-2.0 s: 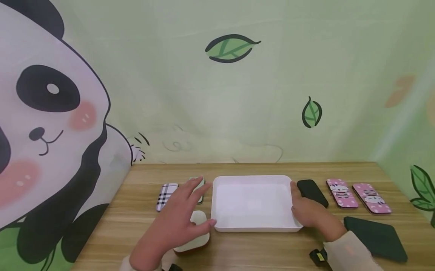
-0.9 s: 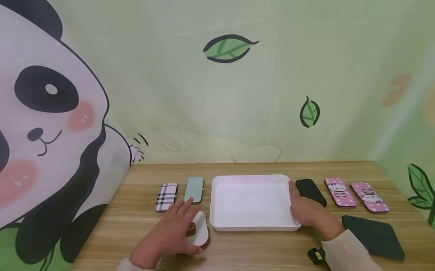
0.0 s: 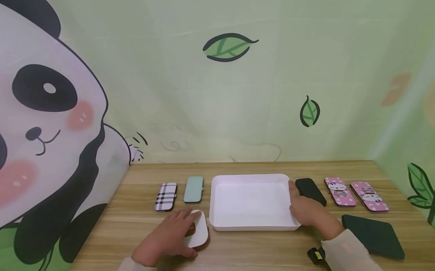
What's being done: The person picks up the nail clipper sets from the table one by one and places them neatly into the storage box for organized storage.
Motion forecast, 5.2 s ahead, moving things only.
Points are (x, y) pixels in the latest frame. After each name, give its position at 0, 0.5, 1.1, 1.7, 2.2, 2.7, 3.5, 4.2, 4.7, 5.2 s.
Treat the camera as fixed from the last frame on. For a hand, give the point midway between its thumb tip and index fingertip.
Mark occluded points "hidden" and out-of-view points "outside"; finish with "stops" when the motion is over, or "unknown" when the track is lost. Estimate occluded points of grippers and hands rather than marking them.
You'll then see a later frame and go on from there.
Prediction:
white and brown square nail clipper case: (192, 230) (191, 230) (192, 229) (191, 229) (191, 228) (191, 228) (192, 219) (194, 210) (203, 205) (213, 200)
left hand: (199, 225) (199, 224) (199, 225) (199, 224) (198, 224) (198, 222) (199, 214) (200, 205) (209, 200) (217, 196)

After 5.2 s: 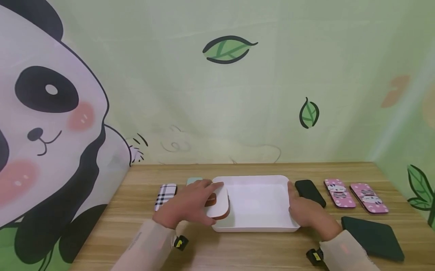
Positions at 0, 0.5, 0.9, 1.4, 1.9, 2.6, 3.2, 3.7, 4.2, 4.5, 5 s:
white and brown square nail clipper case: (212, 201) (222, 199) (227, 198) (230, 199) (229, 199) (231, 200) (231, 200) (231, 196) stops
left hand: (217, 197) (226, 194) (231, 194) (235, 195) (234, 196) (234, 197) (234, 197) (233, 195) stops

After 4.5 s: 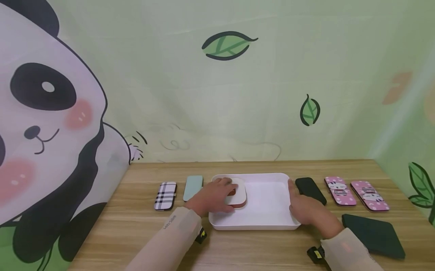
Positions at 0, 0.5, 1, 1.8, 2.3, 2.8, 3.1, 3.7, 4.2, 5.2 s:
left hand: (233, 193) (231, 193) (228, 193) (217, 188) (207, 185) (200, 187) (201, 186) (202, 186) (201, 187) (200, 189)

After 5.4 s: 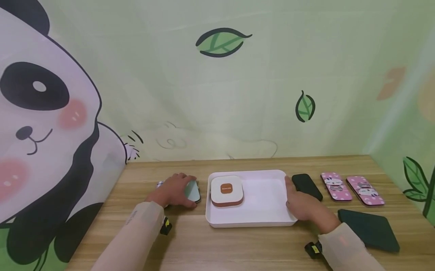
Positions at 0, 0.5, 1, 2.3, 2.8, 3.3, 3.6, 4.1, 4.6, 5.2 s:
mint green nail clipper case: (192, 190) (200, 184) (216, 183) (254, 187) (264, 188) (271, 189) (275, 188) stops
left hand: (196, 187) (205, 181) (219, 179) (253, 184) (261, 185) (267, 185) (270, 184) (273, 185) (273, 188) (265, 191)

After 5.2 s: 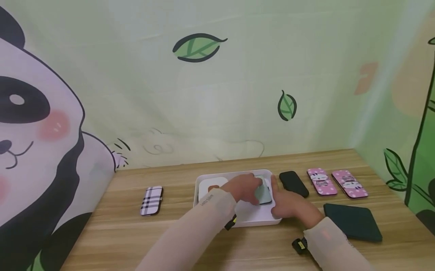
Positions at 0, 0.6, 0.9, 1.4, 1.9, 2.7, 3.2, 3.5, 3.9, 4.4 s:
left hand: (253, 191) (257, 191) (257, 191) (252, 188) (245, 187) (227, 183) (210, 180) (193, 179) (172, 183) (165, 195)

